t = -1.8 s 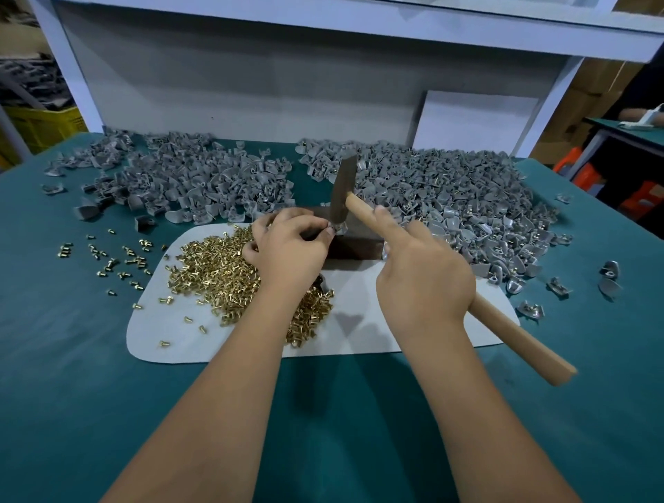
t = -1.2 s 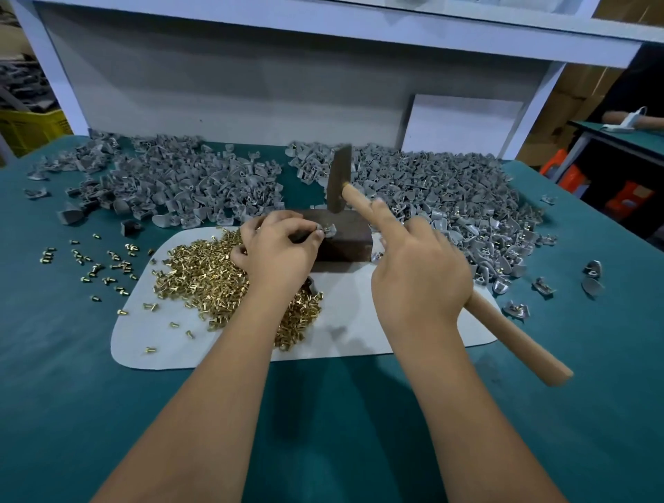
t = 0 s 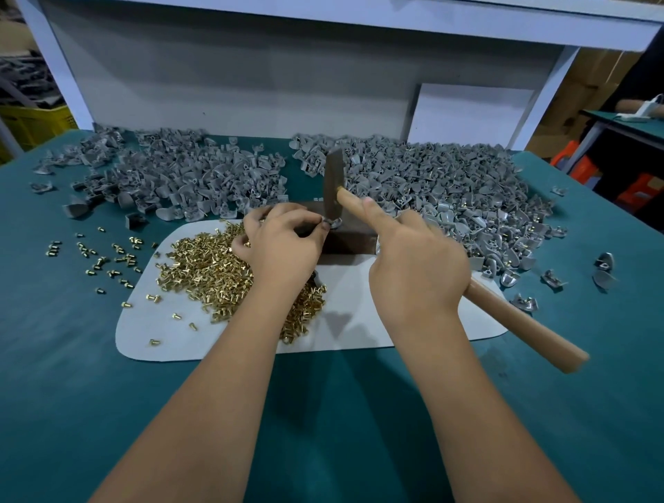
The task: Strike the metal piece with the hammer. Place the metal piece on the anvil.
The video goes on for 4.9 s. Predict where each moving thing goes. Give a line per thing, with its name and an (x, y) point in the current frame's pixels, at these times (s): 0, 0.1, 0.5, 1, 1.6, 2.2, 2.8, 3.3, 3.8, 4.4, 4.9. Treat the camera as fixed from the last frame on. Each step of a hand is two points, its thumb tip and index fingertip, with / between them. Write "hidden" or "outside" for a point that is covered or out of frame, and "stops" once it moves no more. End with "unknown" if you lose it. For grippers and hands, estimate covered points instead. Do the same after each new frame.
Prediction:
wooden-handled hammer: (444, 272) (442, 260) (435, 273) (441, 259) (487, 300) (480, 310) (480, 310) (480, 310) (480, 310) (482, 311) (485, 287)
right hand: (394, 235)/(371, 183) (401, 239)/(383, 186) (388, 237)/(368, 181) (409, 237)/(408, 176) (456, 268)/(451, 259) (332, 213)/(326, 217) (336, 214)/(330, 220) (339, 215)/(334, 219) (341, 215)/(333, 215) (444, 258)/(463, 253) (437, 243)/(452, 227)

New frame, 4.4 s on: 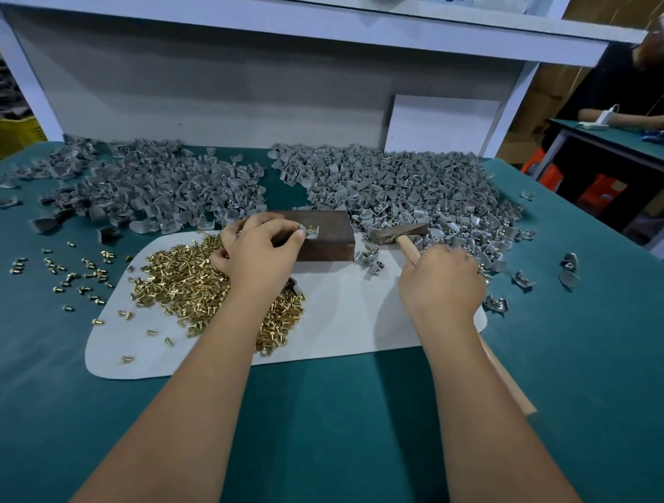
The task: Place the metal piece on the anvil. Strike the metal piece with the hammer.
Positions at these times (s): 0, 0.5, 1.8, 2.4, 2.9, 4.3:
wooden-handled hammer: (456, 313) (457, 290) (426, 241) (417, 262) (418, 243) (454, 312)
right hand: (420, 263)/(437, 258) (412, 249)/(425, 233) (365, 208)/(338, 164) (361, 225)/(337, 173) (367, 215)/(343, 160) (353, 230)/(349, 225)

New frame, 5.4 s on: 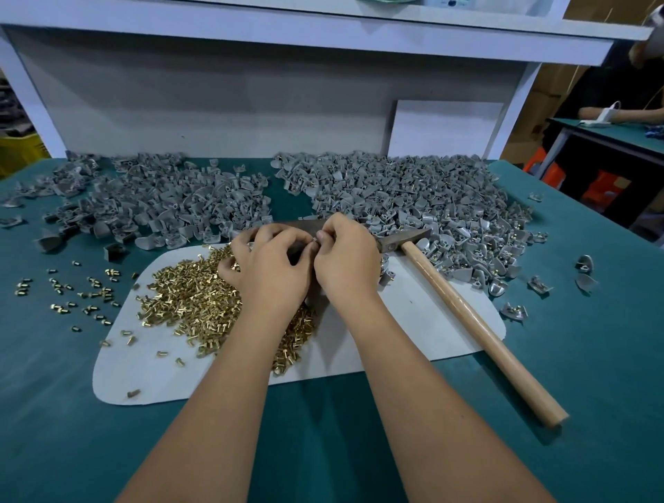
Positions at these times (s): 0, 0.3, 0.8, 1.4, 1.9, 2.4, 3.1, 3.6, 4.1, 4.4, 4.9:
wooden-handled hammer: (468, 319) (468, 319) (477, 307) (431, 292) (425, 288) (467, 303) (464, 323) stops
left hand: (310, 238)/(312, 244) (308, 234)/(308, 240) (308, 236)/(311, 243) (310, 239)/(310, 241) (310, 236)/(310, 242) (310, 238)/(312, 246) (314, 240)/(318, 246) (294, 228)/(308, 228) (274, 222)/(273, 218) (168, 174)/(184, 166) (221, 233)/(238, 226)
right hand: (326, 230)/(323, 240) (378, 227)/(369, 218) (433, 270)/(442, 260) (376, 256)/(351, 195) (376, 262)/(356, 196) (420, 264)/(427, 212) (350, 254)/(354, 222) (394, 188)/(408, 159) (306, 243)/(297, 222) (219, 323)/(220, 270) (228, 309)/(222, 292)

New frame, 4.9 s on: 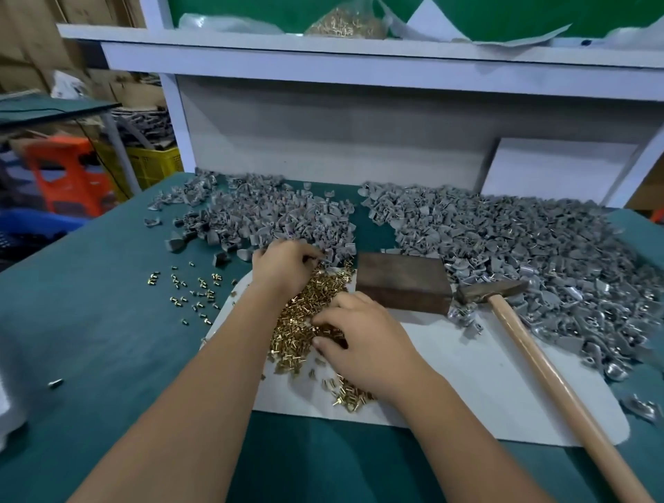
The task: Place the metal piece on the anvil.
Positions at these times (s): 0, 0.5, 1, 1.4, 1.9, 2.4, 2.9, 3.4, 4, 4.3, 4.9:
small grey metal piece: hidden (337, 239) (403, 266) (404, 262) (405, 262) (407, 265) (405, 261) stops
left hand: (309, 256)/(324, 251) (326, 243)/(343, 235) (393, 265)/(406, 261) (404, 268)/(402, 263) (409, 274)/(409, 269) (408, 280)/(406, 261) (407, 275)/(406, 259) (409, 280)/(403, 263) (408, 284)/(405, 265) (406, 279)/(403, 265) (406, 277)/(406, 260)
right hand: (310, 332)/(305, 314) (342, 309)/(338, 305) (432, 275)/(427, 262) (417, 274)/(411, 265) (411, 271)/(412, 260) (415, 269)/(413, 264) (416, 264)/(411, 266) (413, 266)/(411, 269) (411, 268)/(409, 269) (409, 268)/(406, 270) (408, 265)/(402, 268)

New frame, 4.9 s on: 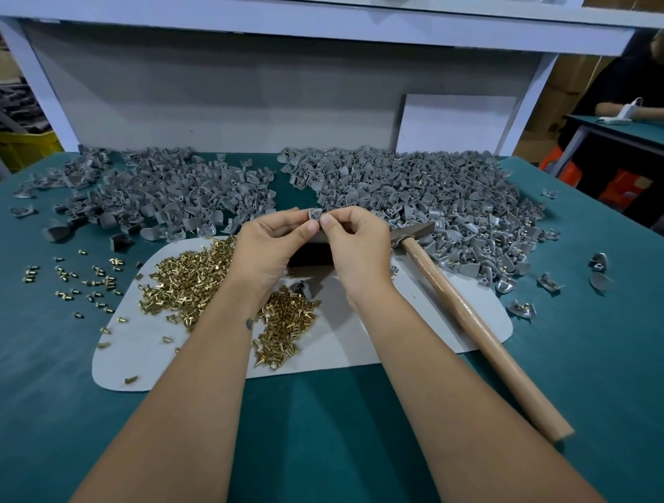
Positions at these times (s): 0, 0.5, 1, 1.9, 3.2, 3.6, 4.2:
small grey metal piece: (315, 214) (315, 213) (318, 216) (315, 213) (322, 234) stops
left hand: (319, 227)/(318, 212) (318, 221)/(318, 212) (319, 224)/(324, 215) (318, 223)/(318, 212) (318, 231)/(318, 229) stops
right hand: (322, 217)/(317, 221) (331, 214)/(319, 216) (330, 224)/(325, 224) (326, 222)/(320, 223) (327, 227)/(324, 225) (325, 227)/(326, 232) (329, 227)/(328, 234)

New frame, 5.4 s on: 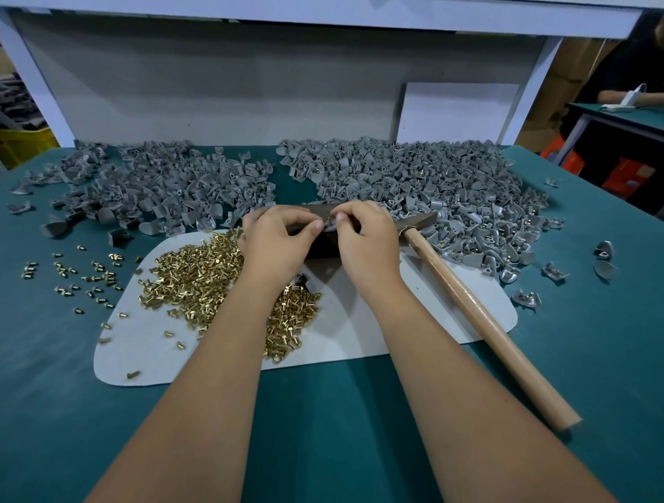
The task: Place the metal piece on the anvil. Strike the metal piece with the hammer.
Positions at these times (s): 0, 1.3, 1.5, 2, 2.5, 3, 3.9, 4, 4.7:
wooden-handled hammer: (476, 314) (476, 314) (476, 314) (477, 308) (478, 279) (446, 279) (443, 274) (447, 294) (444, 289)
right hand: (341, 214)/(329, 215) (340, 216)/(330, 220) (350, 209)/(338, 209) (417, 241)/(433, 235) (433, 229)/(439, 209) (386, 239)/(364, 169) (387, 243)/(365, 168) (385, 246)/(358, 180) (382, 244)/(360, 179)

